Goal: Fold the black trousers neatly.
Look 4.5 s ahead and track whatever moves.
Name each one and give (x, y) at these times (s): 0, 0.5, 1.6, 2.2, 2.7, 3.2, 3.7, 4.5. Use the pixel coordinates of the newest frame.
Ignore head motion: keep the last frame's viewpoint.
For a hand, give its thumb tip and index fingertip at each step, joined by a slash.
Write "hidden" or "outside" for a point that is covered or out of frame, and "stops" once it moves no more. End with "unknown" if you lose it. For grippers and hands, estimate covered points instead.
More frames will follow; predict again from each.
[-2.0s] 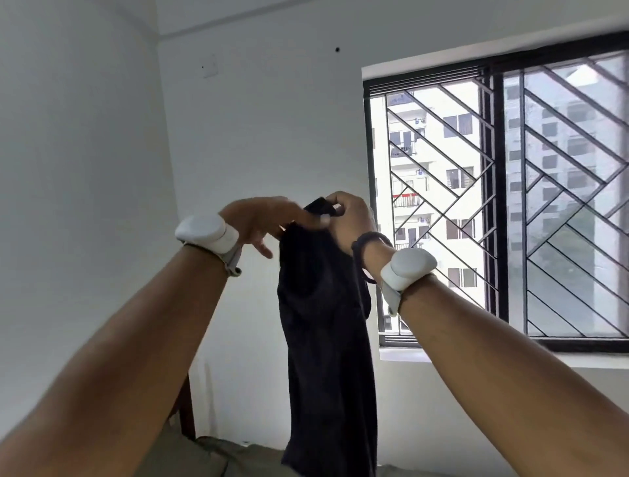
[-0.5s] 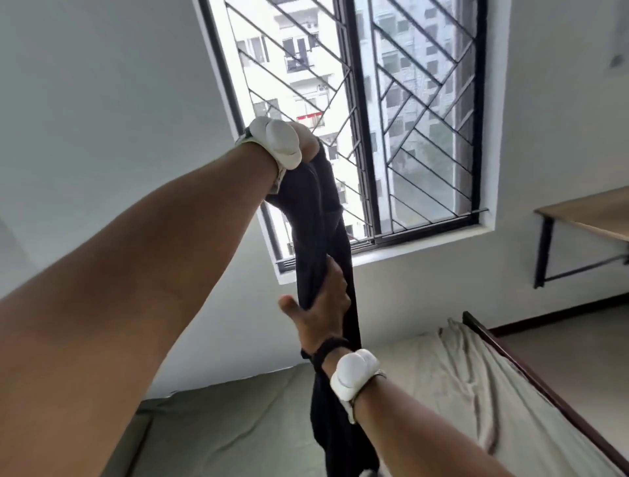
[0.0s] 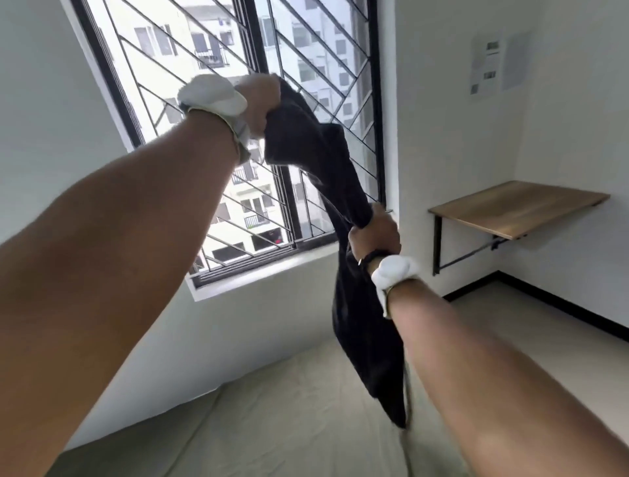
black trousers: (356, 246) (265, 391) outside outside outside outside outside outside
right hand: (360, 228)/(362, 214) (239, 445)/(230, 419) outside outside outside (369, 476)/outside (357, 439)/(363, 451) outside

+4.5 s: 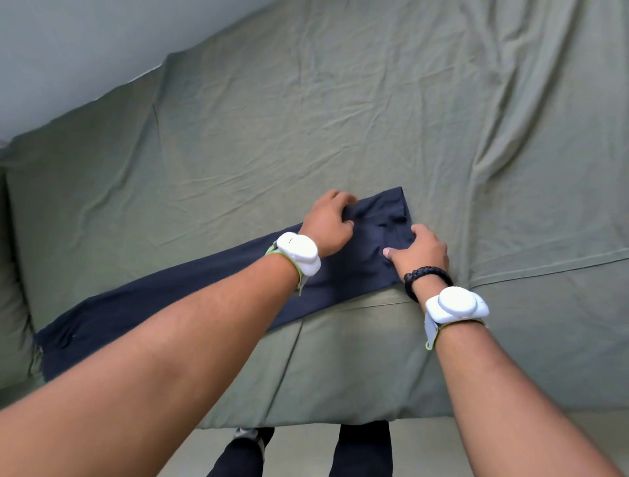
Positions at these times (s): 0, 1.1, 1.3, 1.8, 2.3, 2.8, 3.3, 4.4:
black trousers: (231, 273) (211, 297) (150, 317) (108, 333) (101, 343) (122, 348) (125, 339) (120, 325)
left hand: (348, 225)/(355, 202) (338, 240)/(337, 244) (304, 222)/(317, 231) (55, 327)/(64, 331) (64, 332)/(68, 322) (162, 295)/(159, 296) (155, 285)/(155, 268) (53, 385)/(51, 387)
right hand: (391, 250)/(406, 240) (373, 247)/(387, 235) (291, 257)/(295, 229) (16, 378)/(39, 345) (134, 317)/(149, 292) (183, 347)/(188, 351) (200, 341)/(203, 339) (93, 355)/(77, 339)

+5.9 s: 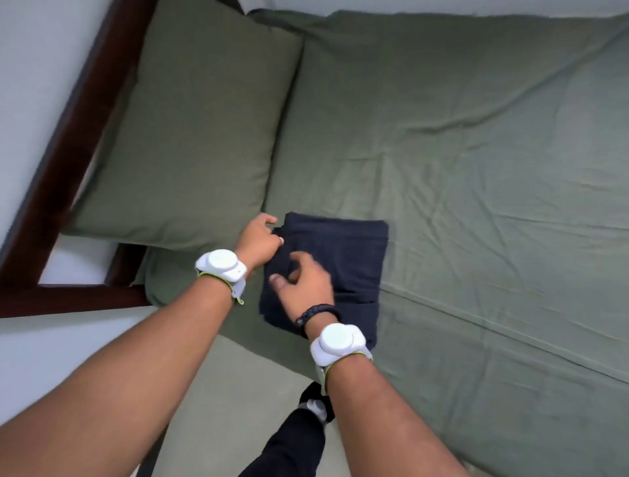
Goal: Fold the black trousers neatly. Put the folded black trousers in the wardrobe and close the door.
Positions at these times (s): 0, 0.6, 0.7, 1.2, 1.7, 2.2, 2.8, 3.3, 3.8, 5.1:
black trousers: (334, 270) (324, 283) (327, 284) (314, 278) (358, 193) (392, 277) (294, 300) hidden hidden hidden
left hand: (280, 244)/(277, 227) (372, 225)/(366, 228) (371, 221)/(370, 223) (292, 278)/(283, 254) (330, 121)/(341, 177) (367, 274)/(339, 254) (246, 240)/(241, 217) unknown
right hand: (273, 279)/(291, 255) (340, 311)/(349, 326) (338, 360)/(345, 376) (343, 265)/(367, 260) (343, 222)/(340, 189) (412, 296)/(461, 296) (370, 239)/(387, 204) unknown

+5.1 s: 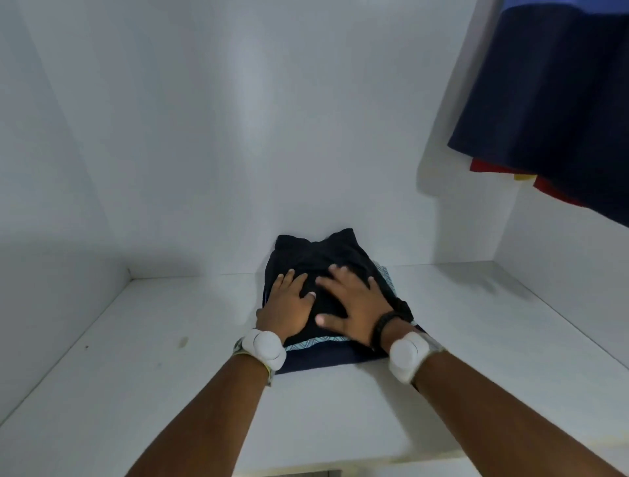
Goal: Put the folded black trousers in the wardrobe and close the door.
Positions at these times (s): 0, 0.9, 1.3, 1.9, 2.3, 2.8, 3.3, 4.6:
black trousers: (322, 280) (102, 454) (102, 454) (102, 454) hidden hidden hidden hidden
light wood sliding wardrobe door: hidden outside outside outside outside (93, 246) (270, 269) (426, 306)
left hand: (313, 292)/(305, 273) outside outside outside outside outside outside outside
right hand: (324, 323)/(328, 282) outside outside outside outside outside outside outside

